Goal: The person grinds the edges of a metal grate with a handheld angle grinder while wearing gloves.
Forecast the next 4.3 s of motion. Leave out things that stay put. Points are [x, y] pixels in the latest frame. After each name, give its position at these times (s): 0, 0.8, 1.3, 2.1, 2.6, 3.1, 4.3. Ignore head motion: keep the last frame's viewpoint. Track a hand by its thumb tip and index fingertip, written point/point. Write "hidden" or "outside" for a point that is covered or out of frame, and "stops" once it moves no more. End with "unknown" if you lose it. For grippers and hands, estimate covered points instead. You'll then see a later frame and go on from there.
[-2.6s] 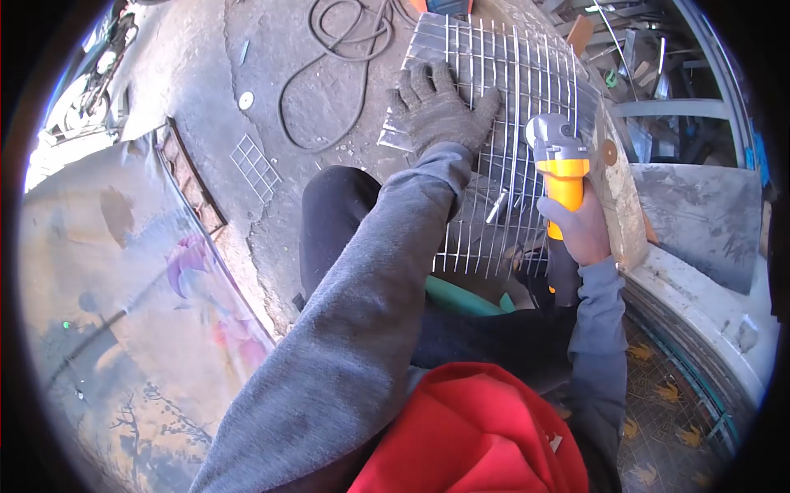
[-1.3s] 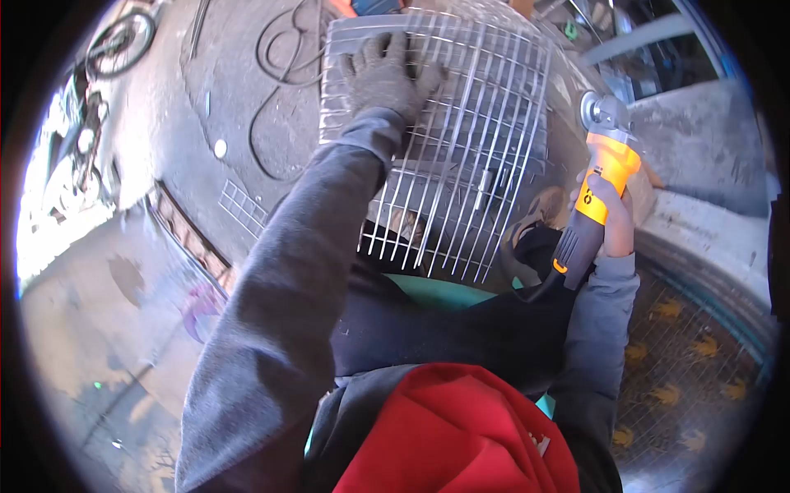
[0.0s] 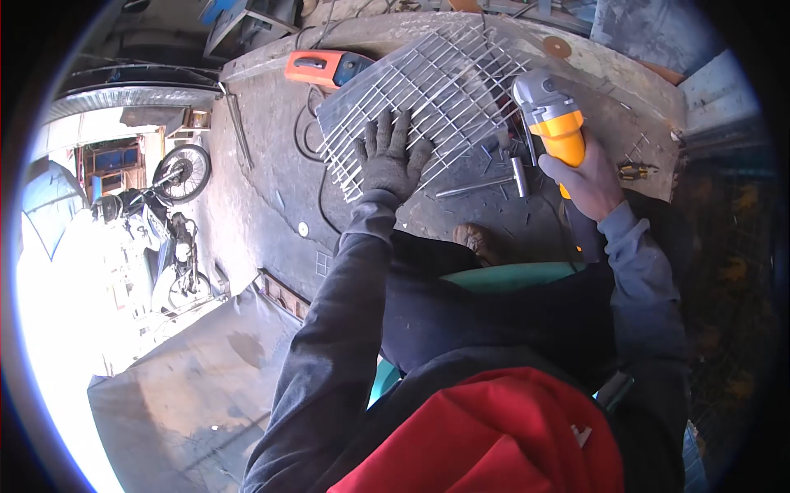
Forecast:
yellow and grey angle grinder: [564, 145] [511, 166] [530, 158] [596, 126] [547, 148] [559, 130] [535, 131]
right hand: [544, 159]/[557, 137] [497, 185]/[514, 157] [515, 177]/[534, 152] [573, 128]/[587, 118] [533, 166]/[547, 140] [539, 146]/[555, 123] [524, 149]/[538, 124]

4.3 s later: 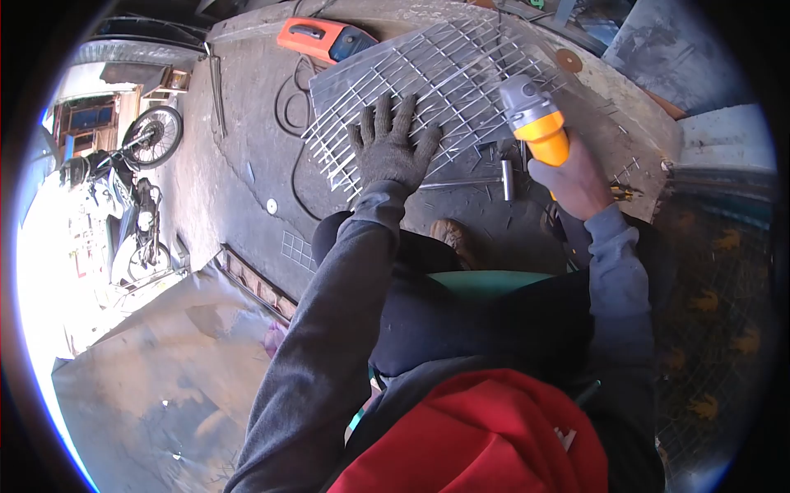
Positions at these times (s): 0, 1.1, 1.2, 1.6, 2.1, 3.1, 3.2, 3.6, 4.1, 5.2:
yellow and grey angle grinder: [549, 147] [540, 147] [532, 154] [533, 150] [577, 123] [561, 127] [552, 137] [576, 116] [581, 99] [588, 89]
right hand: [536, 163]/[552, 140] [523, 161]/[535, 138] [515, 167]/[526, 140] [515, 167]/[531, 140] [558, 131]/[569, 119] [547, 142]/[551, 124] [538, 152]/[547, 132] [561, 128]/[570, 116] [567, 104]/[577, 94] [572, 100]/[579, 90]

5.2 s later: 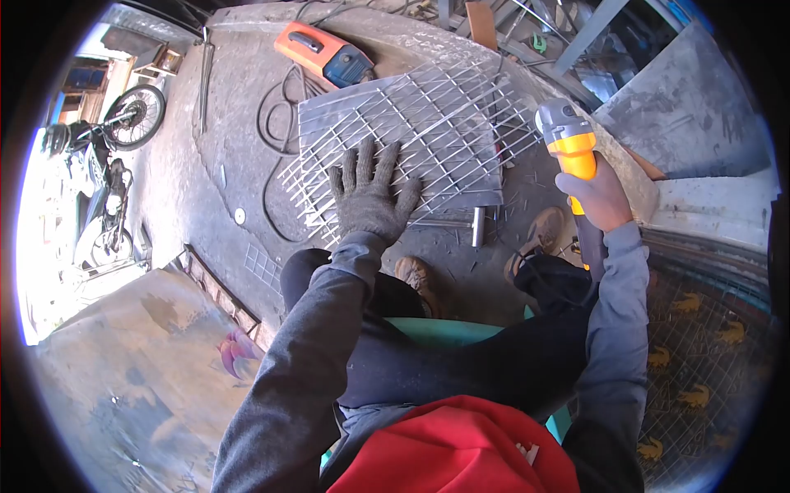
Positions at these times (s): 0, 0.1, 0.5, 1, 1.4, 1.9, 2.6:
yellow and grey angle grinder: [579, 168] [579, 168] [575, 166] [518, 190] [540, 181] [502, 199] [506, 198]
right hand: [562, 179]/[569, 165] [564, 179]/[569, 167] [560, 178]/[569, 163] [509, 209]/[517, 183] [523, 197]/[538, 171] [489, 218]/[504, 185] [492, 217]/[503, 186]

